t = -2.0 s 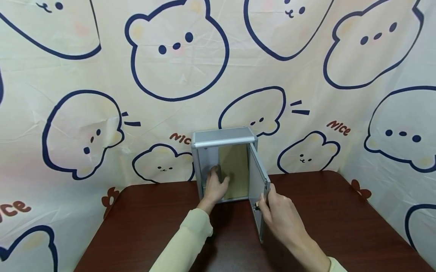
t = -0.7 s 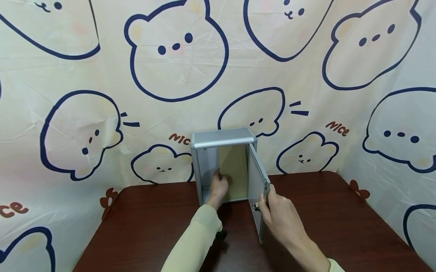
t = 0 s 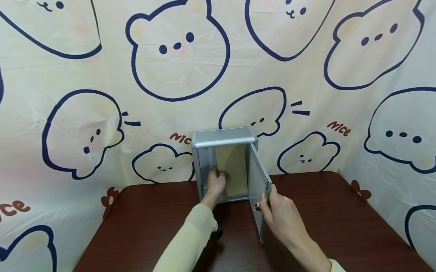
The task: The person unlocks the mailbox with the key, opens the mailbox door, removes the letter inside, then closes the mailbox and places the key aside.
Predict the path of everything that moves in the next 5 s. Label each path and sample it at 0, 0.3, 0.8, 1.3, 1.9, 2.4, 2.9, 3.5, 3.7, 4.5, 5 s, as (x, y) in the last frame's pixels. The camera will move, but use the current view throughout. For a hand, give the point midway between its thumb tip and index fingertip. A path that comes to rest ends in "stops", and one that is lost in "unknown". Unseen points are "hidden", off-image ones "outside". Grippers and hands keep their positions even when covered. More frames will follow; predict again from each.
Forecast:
brown paper envelope: (232, 170) (232, 172) (233, 175) (233, 180) (230, 186) (227, 192) (225, 200) (224, 211) (222, 212) (217, 233) (220, 236)
left hand: (218, 167) (218, 170) (220, 175) (220, 178) (217, 182) (213, 188) (213, 192) (210, 201) (209, 202) (207, 218) (212, 223)

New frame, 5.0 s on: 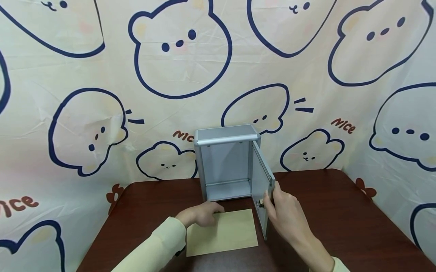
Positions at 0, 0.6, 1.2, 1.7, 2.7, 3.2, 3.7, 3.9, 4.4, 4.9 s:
left hand: (214, 220) (214, 223) (215, 222) (214, 224) (209, 173) (198, 132) stops

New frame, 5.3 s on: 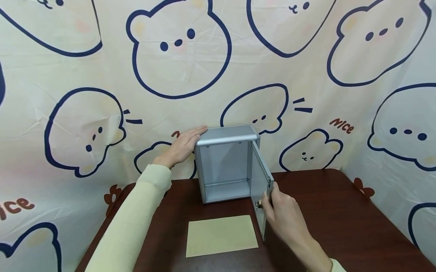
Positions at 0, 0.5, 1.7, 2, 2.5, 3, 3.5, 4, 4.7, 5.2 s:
small black-headed key: hidden hidden hidden (272, 204) (271, 204) (272, 204) (271, 204) (271, 204) (266, 206) (262, 206)
right hand: (262, 196) (261, 195) (260, 199) (265, 200) (265, 203) (263, 205) (262, 206) (261, 207) (257, 209) (254, 208)

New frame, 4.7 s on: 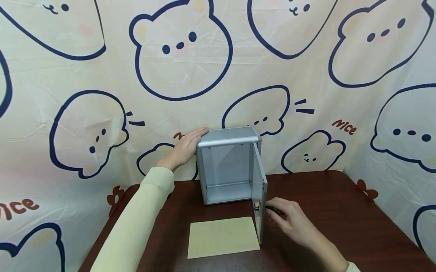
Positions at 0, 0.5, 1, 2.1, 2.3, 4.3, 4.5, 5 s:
silver-framed mailbox door: (259, 190) (257, 190) (255, 191) (252, 192) (251, 192) (243, 190) stops
small black-headed key: (268, 207) (263, 207) (261, 207) (255, 207) (254, 207) (242, 205) (241, 204) (237, 202)
right hand: (259, 210) (256, 209) (254, 210) (249, 210) (248, 210) (236, 209) (235, 209) (232, 208)

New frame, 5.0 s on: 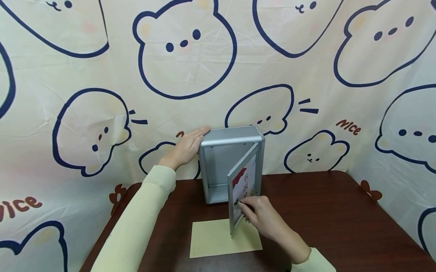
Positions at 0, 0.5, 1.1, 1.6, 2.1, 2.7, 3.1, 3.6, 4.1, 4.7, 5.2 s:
silver-framed mailbox door: (244, 188) (242, 187) (240, 186) (238, 184) (236, 182) (234, 180) (233, 178) (232, 176) stops
small black-headed key: (240, 202) (237, 201) (233, 199) (230, 196) (226, 194) (222, 189) (219, 186) (218, 184) (218, 181) stops
right hand: (235, 208) (232, 207) (228, 206) (225, 204) (220, 200) (216, 196) (214, 193) (213, 191) (211, 188) (210, 185) (210, 184)

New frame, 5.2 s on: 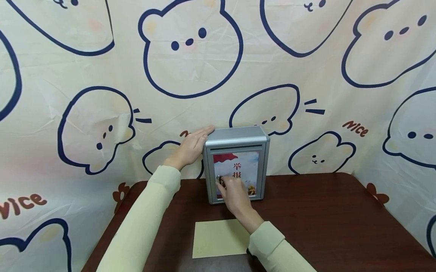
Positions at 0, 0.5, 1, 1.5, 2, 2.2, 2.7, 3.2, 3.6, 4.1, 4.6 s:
small black-headed key: (221, 180) (221, 179) (221, 178) (220, 179) (221, 179) (221, 179) (222, 182) (228, 186) (236, 189) (254, 204) (263, 218)
right hand: (213, 184) (214, 185) (216, 182) (216, 183) (217, 183) (217, 184) (220, 187) (225, 192) (234, 195) (251, 212) (262, 220)

